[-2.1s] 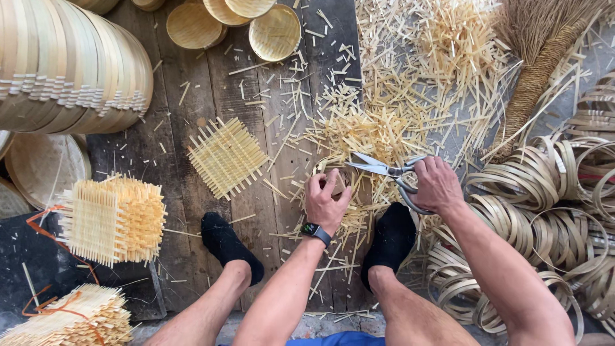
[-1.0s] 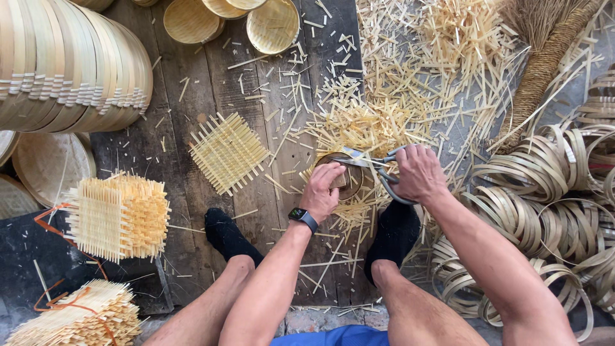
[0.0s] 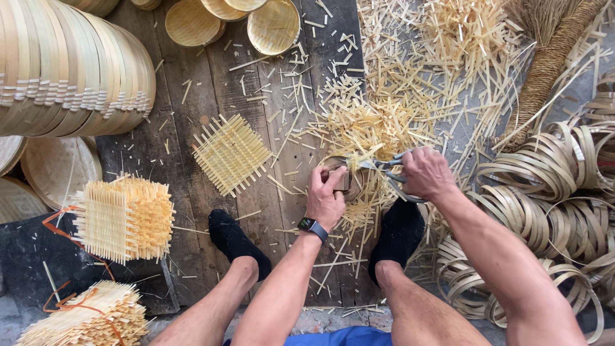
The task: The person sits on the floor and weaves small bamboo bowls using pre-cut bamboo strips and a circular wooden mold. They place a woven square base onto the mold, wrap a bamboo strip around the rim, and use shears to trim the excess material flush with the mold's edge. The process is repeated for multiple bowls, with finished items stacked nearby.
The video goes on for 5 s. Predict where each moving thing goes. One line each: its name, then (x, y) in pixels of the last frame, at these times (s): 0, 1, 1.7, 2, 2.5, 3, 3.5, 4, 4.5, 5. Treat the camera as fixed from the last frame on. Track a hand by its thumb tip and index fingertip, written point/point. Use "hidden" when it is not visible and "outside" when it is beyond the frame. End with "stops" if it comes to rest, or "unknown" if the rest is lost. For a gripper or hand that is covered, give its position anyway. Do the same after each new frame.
metal shears: (384, 167) (385, 167) (440, 129) stops
round wooden mold with block handle: (339, 179) (345, 182) (350, 192) (350, 192) (350, 192) (350, 192) (339, 179) (350, 196) (356, 194) (336, 186)
small woven bamboo bowl: (340, 174) (342, 176) (349, 183) (348, 189) (349, 191) (348, 189) (340, 181) (346, 182) (305, 173) outside
left hand: (335, 192)/(344, 166) (339, 196)/(352, 178) (338, 178)/(337, 166) (335, 180)/(334, 171) (336, 178)/(333, 172) (333, 176)/(331, 170) (329, 192)/(332, 189) (340, 182)/(335, 170) (289, 140)/(292, 156) (325, 173)/(329, 182)
right hand: (409, 166)/(416, 165) (411, 167)/(419, 162) (369, 180)/(374, 174) (369, 181)/(370, 178) (368, 181)/(368, 181) (367, 176)/(367, 175) (359, 187)/(361, 192) (342, 202)/(357, 196) (370, 195)/(364, 194) (362, 181)/(345, 179)

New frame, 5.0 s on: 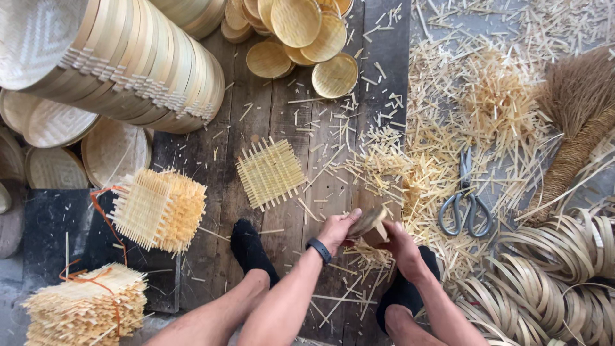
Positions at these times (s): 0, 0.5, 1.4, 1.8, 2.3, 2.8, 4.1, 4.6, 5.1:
woven bamboo bowl base: (270, 173) (270, 173) (364, 214) (373, 220) stops
bamboo rim ring: hidden hidden hidden hidden hidden hidden (391, 238) (382, 255) (387, 250)
left hand: (358, 211)/(359, 220) (260, 189)/(246, 189) (338, 221)/(335, 211) (344, 225)/(341, 216) (344, 221)/(334, 204) (333, 208)/(322, 194) (365, 204)/(371, 215) (378, 213)/(367, 221) (368, 213)/(363, 226)
right hand: (395, 224)/(377, 220) (374, 224)/(371, 221) (396, 219)/(394, 215) (393, 227)/(394, 217) (515, 249)/(525, 247) outside (430, 222)/(410, 228) (403, 221)/(415, 249) (416, 221)/(413, 245)

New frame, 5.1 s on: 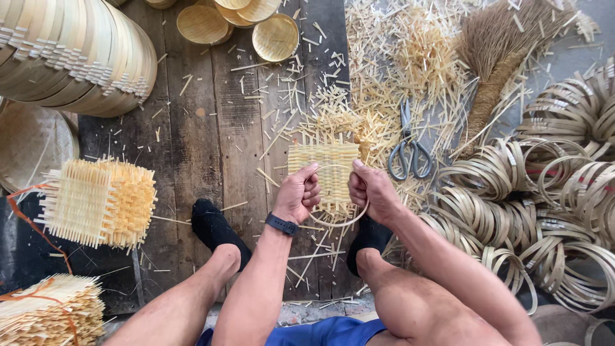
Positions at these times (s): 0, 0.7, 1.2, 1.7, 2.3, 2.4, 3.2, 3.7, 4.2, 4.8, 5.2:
round wooden mold with block handle: hidden hidden hidden hidden hidden hidden hidden hidden hidden (306, 148) (321, 166)
woven bamboo bowl base: (325, 175) (325, 175) (325, 175) (325, 175) (325, 175) (325, 175) (324, 168) (318, 171) (319, 168) (315, 144) (325, 160)
bamboo rim ring: (336, 195) (320, 175) (319, 172) (320, 177) (318, 175) (319, 177) (322, 171) (317, 174) (318, 172) (321, 166) (324, 162)
left hand: (313, 165)/(310, 179) (298, 172)/(295, 168) (296, 173)/(291, 170) (297, 177)/(292, 172) (296, 172)/(292, 173) (295, 173)/(292, 174) (316, 145)/(315, 146) (310, 148)/(310, 149) (300, 150)/(296, 156) (315, 156)/(311, 147) (324, 186)/(322, 157)
right hand: (358, 161)/(358, 184) (342, 168)/(346, 162) (340, 166)/(342, 163) (340, 168)/(342, 164) (339, 167)/(343, 162) (339, 169)/(343, 164) (321, 189)/(324, 202) (330, 156)/(338, 164) (347, 148)/(348, 154) (443, 150)/(447, 152) (392, 167)/(410, 155)

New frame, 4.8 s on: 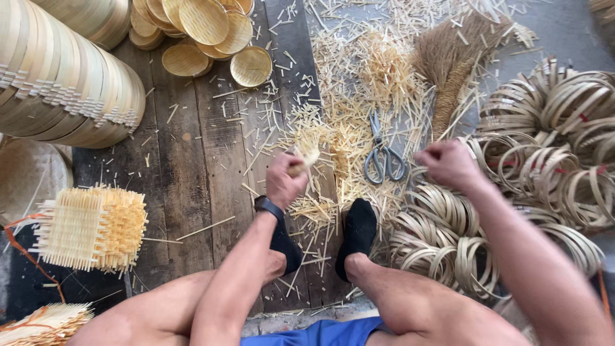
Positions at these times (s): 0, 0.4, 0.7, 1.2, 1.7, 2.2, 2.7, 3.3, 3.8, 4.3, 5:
metal shears: (380, 147) (382, 153) (393, 175) (396, 140) (355, 185) (350, 176) (351, 174) (355, 175) (353, 171) (348, 170) (353, 173)
round wooden mold with block handle: (294, 165) (309, 181) (309, 171) (306, 175) (314, 176) stops
woven bamboo bowl base: (302, 161) (312, 175) (307, 166) (305, 169) (312, 170) (313, 171) (312, 170) (312, 171) (307, 170) (312, 169) (313, 172)
bamboo rim ring: (310, 182) (312, 177) (307, 168) (304, 173) (313, 174) (313, 176) (312, 175) (312, 176) (307, 175) (311, 175) (313, 178)
clump of bamboo trimmings: (348, 149) (348, 149) (348, 149) (382, 78) stops
left hand: (304, 173)/(299, 165) (314, 200)/(309, 172) (306, 185)/(306, 159) (313, 184)/(298, 160) (322, 183)/(309, 165) (321, 187)/(313, 165) (319, 185)/(309, 162) (310, 190)/(320, 169) (314, 190)/(308, 168) (317, 190)/(318, 172) (310, 192)/(310, 172)
right hand: (417, 157)/(423, 159) (380, 181)/(396, 168) (402, 192)/(400, 186) (390, 154)/(397, 156) (357, 198)/(373, 186) (364, 183)/(374, 179) (369, 177)/(376, 175) (370, 179)/(380, 174) (358, 179)/(373, 169) (353, 180)/(369, 169) (367, 178)/(379, 176)

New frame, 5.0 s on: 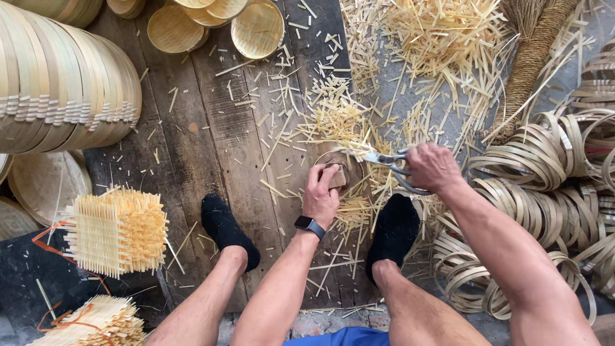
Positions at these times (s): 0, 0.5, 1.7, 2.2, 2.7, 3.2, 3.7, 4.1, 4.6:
metal shears: (389, 161) (391, 159) (429, 131) stops
round wooden mold with block handle: (338, 174) (339, 178) (340, 178) (341, 187) (359, 182) (340, 181) (329, 181) (339, 179) (331, 178)
woven bamboo bowl base: (339, 170) (339, 176) (342, 180) (334, 182) (323, 187) outside stops
bamboo rim ring: (339, 172) (339, 177) (341, 180) (332, 183) (319, 189) hidden hidden hidden hidden
stack of woven bamboo squares: (117, 232) (117, 232) (117, 232) (117, 232) (117, 232) (117, 232) (117, 232) (113, 228) (173, 171)
left hand: (336, 188)/(335, 166) (342, 191)/(342, 170) (320, 187)/(329, 185) (321, 185)/(323, 178) (306, 157)/(307, 174) (308, 151)/(309, 155) (142, 178)/(107, 196) (120, 232)/(105, 239) (165, 183)/(135, 186)
right hand: (407, 165)/(423, 161) (405, 164)/(419, 165) (363, 187)/(363, 191) (358, 183)/(363, 186) (376, 177)/(367, 189) (364, 177)/(349, 180) (347, 180)/(344, 180) (359, 185)/(356, 188) (350, 183)/(348, 185)

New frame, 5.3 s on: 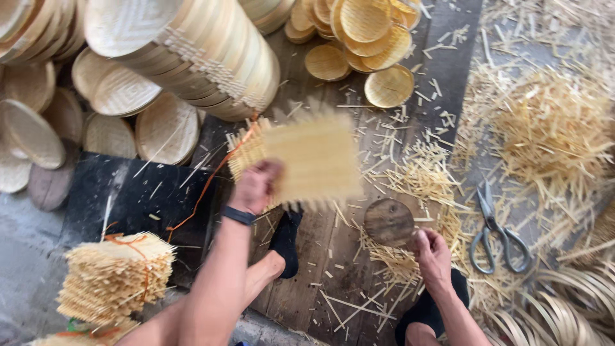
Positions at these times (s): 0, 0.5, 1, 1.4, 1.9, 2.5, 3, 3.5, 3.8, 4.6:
woven bamboo square: (313, 159) (396, 227) (401, 223) (407, 224) (414, 229) stops
bamboo rim ring: hidden hidden hidden hidden hidden outside (498, 256) (455, 259) (462, 313) (448, 263)
left hand: (275, 164)/(278, 163) (369, 221)/(365, 216) (373, 218)/(369, 213) (366, 212)/(352, 200) (356, 210)/(348, 202) (395, 208)/(388, 198) (463, 240)/(478, 247) (456, 214)/(444, 252) (440, 214)/(439, 266) (426, 210)/(426, 229)
right hand: (420, 233)/(416, 231) (416, 235)/(418, 232) (420, 230)/(423, 226) (544, 253)/(553, 250) outside outside (576, 292)/(589, 276) (469, 279)/(467, 264) (462, 272)/(457, 255) (493, 235)/(469, 250)

